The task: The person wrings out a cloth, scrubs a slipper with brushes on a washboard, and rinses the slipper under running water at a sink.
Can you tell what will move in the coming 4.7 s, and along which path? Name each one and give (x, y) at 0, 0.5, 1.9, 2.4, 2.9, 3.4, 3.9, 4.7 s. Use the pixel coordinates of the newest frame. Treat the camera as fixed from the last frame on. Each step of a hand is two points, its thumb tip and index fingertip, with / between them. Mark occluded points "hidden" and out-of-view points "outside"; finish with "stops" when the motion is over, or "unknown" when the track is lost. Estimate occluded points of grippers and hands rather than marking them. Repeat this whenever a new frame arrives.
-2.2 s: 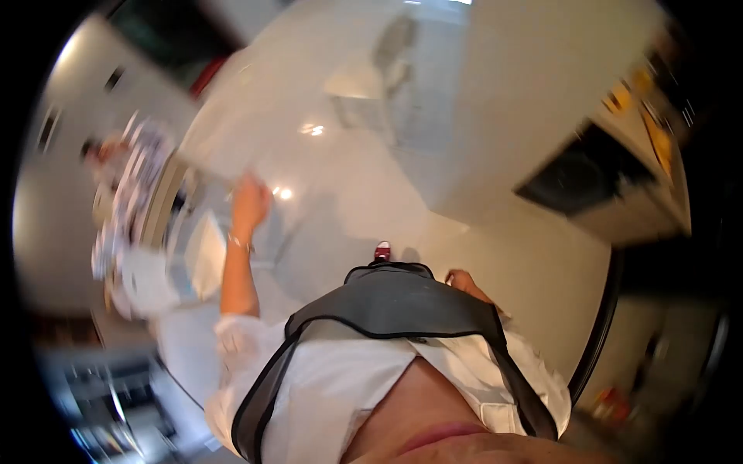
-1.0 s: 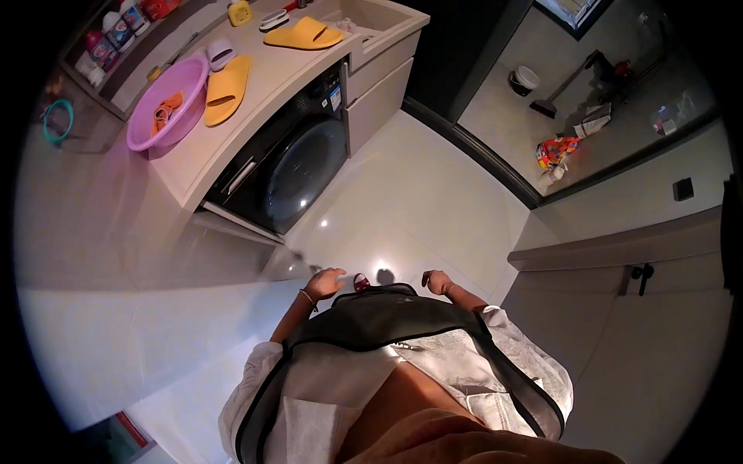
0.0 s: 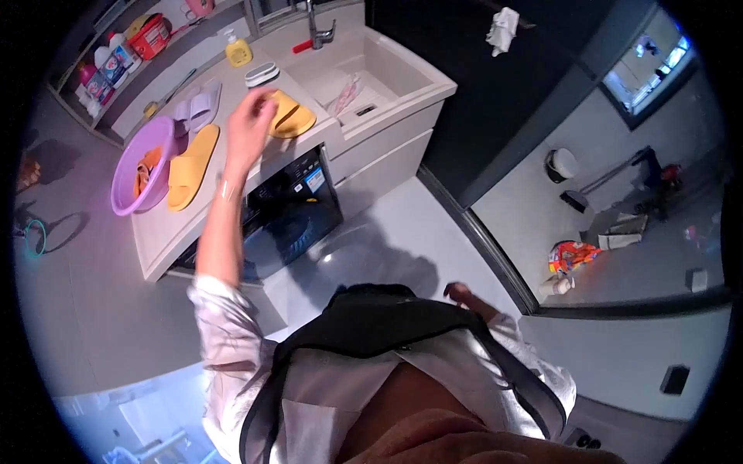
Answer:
pink and white cloth: (346, 95) (346, 95) (357, 13) (361, 21) (347, 84) (344, 57) (375, 60) (366, 79)
left hand: (267, 112)/(271, 97) (284, 86)/(271, 87) (291, 77)/(289, 79) (292, 76)/(288, 78) (291, 76)/(287, 80) (334, 37)/(338, 44) (357, 55)/(363, 51) (376, 54)/(365, 56)
right hand: (448, 294)/(442, 294) (390, 135)/(388, 135) outside outside (373, 85)/(366, 82) (358, 45)/(353, 43) (395, 28)/(380, 21) (351, 61)/(349, 61)

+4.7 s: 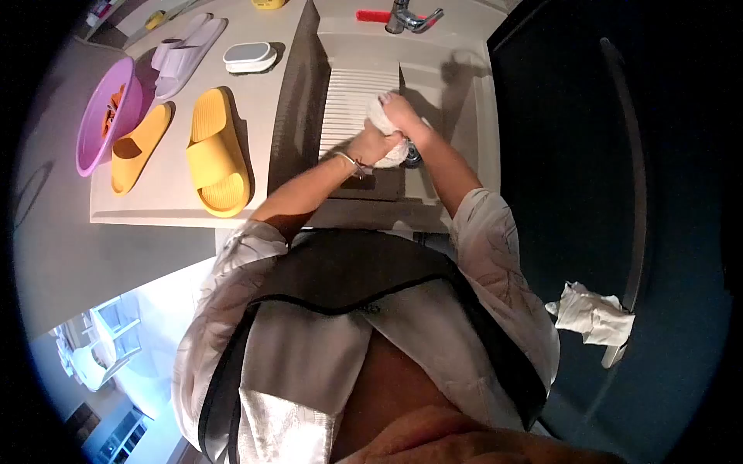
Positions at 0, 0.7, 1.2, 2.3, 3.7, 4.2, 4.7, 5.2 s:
pink and white cloth: (389, 131) (409, 103) (370, 107) (312, 147) (363, 137) (273, 234) (186, 348) (327, 440)
left hand: (398, 138)/(387, 122) (354, 94)/(407, 107) (345, 88)/(345, 81) (366, 176)/(367, 168) (312, 123)/(316, 118) (223, 193)/(256, 150) (168, 335)/(195, 324) (284, 392)/(326, 402)
right hand: (379, 101)/(382, 95) (425, 75)/(427, 57) (406, 83)/(397, 80) (290, 132)/(304, 137) (380, 128)/(363, 112) (195, 233)/(180, 131) (175, 367)/(164, 335) outside

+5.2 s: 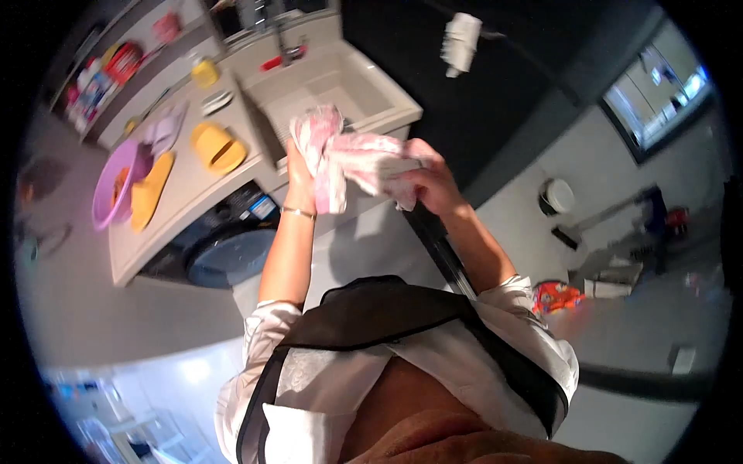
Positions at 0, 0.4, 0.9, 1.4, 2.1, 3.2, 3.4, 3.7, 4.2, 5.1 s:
pink and white cloth: (352, 160) (506, 197) (533, 187) (482, 208) (292, 268) (233, 282) (224, 295) (203, 338) (184, 420) (208, 423)
left hand: (301, 130)/(328, 119) (533, 199)/(535, 192) (566, 200)/(563, 189) (476, 228)/(463, 203) (228, 308)/(228, 295) (182, 293)/(192, 296) (194, 314)/(201, 315) (195, 381)/(167, 387) (196, 427)/(180, 446) (181, 448)/(153, 442)
right hand: (398, 177)/(395, 159) (533, 195)/(523, 178) (542, 225)/(547, 214) (470, 239)/(466, 220) (328, 278)/(315, 263) (235, 265)/(212, 263) (212, 283)/(195, 282) (172, 362)/(166, 352) outside/(150, 454) (207, 444)/(183, 430)

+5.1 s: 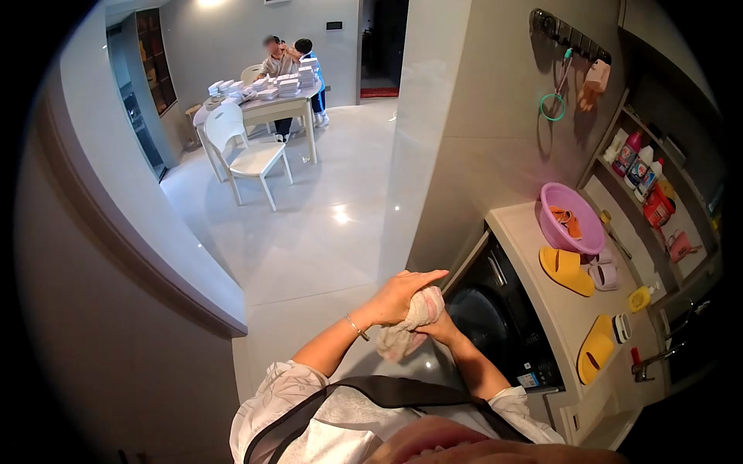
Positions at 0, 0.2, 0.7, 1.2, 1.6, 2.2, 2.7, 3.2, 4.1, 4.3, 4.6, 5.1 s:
yellow slipper: (597, 348) (597, 348) (597, 348) (597, 348) (597, 348) (597, 348) (597, 348) (597, 348) (597, 348) (597, 348) (604, 325) (600, 323)
pink and white cloth: (412, 319) (414, 305) (445, 279) (506, 199) (515, 193) (517, 206) (524, 199) stops
white and grey scrub brush: (622, 327) (622, 327) (622, 327) (622, 327) (622, 327) (622, 327) (622, 327) (622, 327) (622, 327) (622, 327) (622, 327) (624, 298)
left hand: (431, 311)/(446, 272) (425, 293)/(441, 258) (452, 254)/(454, 247) (500, 184)/(496, 164) (443, 184)/(443, 185) (400, 181)/(403, 182) (348, 195)/(351, 196) (357, 195)/(359, 202) (602, 326)/(612, 325) (625, 330)/(632, 320) (629, 336)/(634, 318) (635, 330)/(637, 319)
right hand: (411, 330)/(415, 290) (419, 315)/(422, 280) (467, 277)/(470, 256) (532, 187)/(539, 170) (519, 196)/(530, 182) (513, 205)/(519, 195) (505, 213)/(519, 207) (491, 220)/(510, 209) (503, 445)/(503, 446) (560, 421)/(558, 422) (631, 356)/(633, 354) (638, 302)/(645, 296)

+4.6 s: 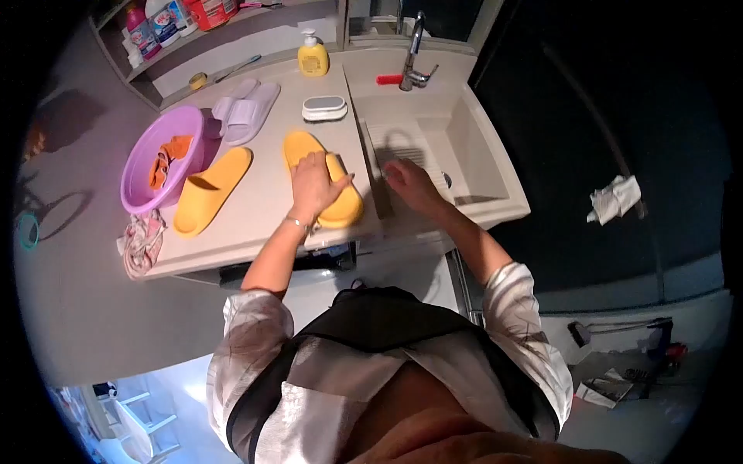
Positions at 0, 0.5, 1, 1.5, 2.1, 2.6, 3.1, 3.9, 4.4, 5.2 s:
yellow slipper: (324, 177) (320, 178) (418, 144) (400, 158) (405, 133) (415, 135) (422, 174) (422, 180) (413, 173) (413, 168)
pink and white cloth: (142, 242) (142, 242) (142, 242) (142, 242) (142, 242) (142, 242) (142, 242) (137, 262) (172, 272) (324, 91)
white and grey scrub brush: (324, 108) (313, 110) (455, 116) (419, 140) (443, 91) (444, 95) (433, 151) (427, 160) (417, 155) (414, 151)
chrome faucet lever: (427, 77) (427, 77) (427, 77) (427, 77) (435, 78) (440, 78) stops
left hand: (346, 180)/(324, 155) (347, 155)/(331, 143) (416, 110)/(427, 111) (389, 128)/(406, 129) (413, 101)/(402, 98) (423, 111)/(408, 108) (429, 157)/(413, 150) (144, 243)/(123, 233) (173, 254)/(165, 252) (331, 79)/(321, 74)
right hand: (387, 181)/(388, 170) (320, 106)/(319, 89) (466, 106)/(459, 108) (429, 125)/(426, 119) (452, 85)/(447, 74) (457, 91)/(449, 78) (445, 139)/(437, 125) (419, 161)/(413, 148) (412, 154)/(405, 139) (427, 137)/(418, 127)

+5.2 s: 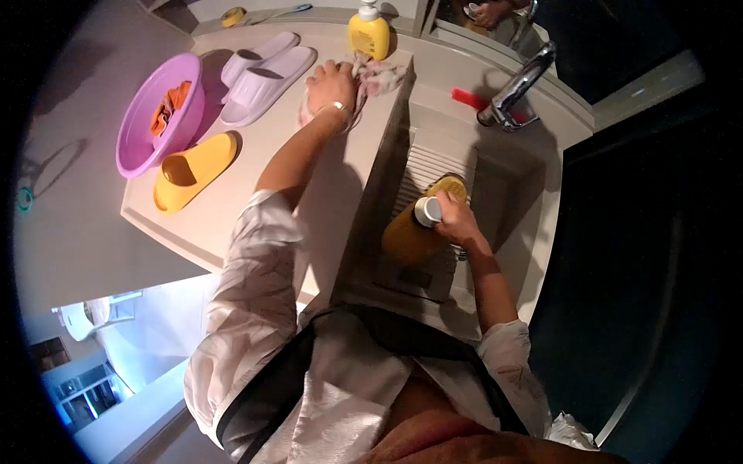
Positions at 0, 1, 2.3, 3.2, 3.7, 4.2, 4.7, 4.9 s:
yellow slipper: (420, 224) (406, 250) (450, 173) (469, 167) (449, 206) (439, 215) (434, 222) (441, 214)
pink and white cloth: (354, 88) (119, 225) (164, 201) stops
white and grey scrub brush: (428, 211) (422, 232) (527, 150) (524, 146) (491, 168) (460, 188) (452, 188) (469, 169)
chrome faucet lever: (522, 123) (522, 123) (531, 129) (537, 127) stops
left hand: (355, 85)/(347, 72) (84, 248)/(95, 237) (427, 161)/(423, 159) (458, 165)/(449, 153) (434, 219)/(427, 216) (429, 225)/(421, 221) stops
right hand: (441, 219)/(438, 201) (425, 237)/(420, 210) (538, 155)/(530, 134) (535, 154)/(531, 134) (499, 175)/(499, 156) (455, 188)/(460, 170) (452, 197)/(457, 178) (459, 178)/(467, 163)

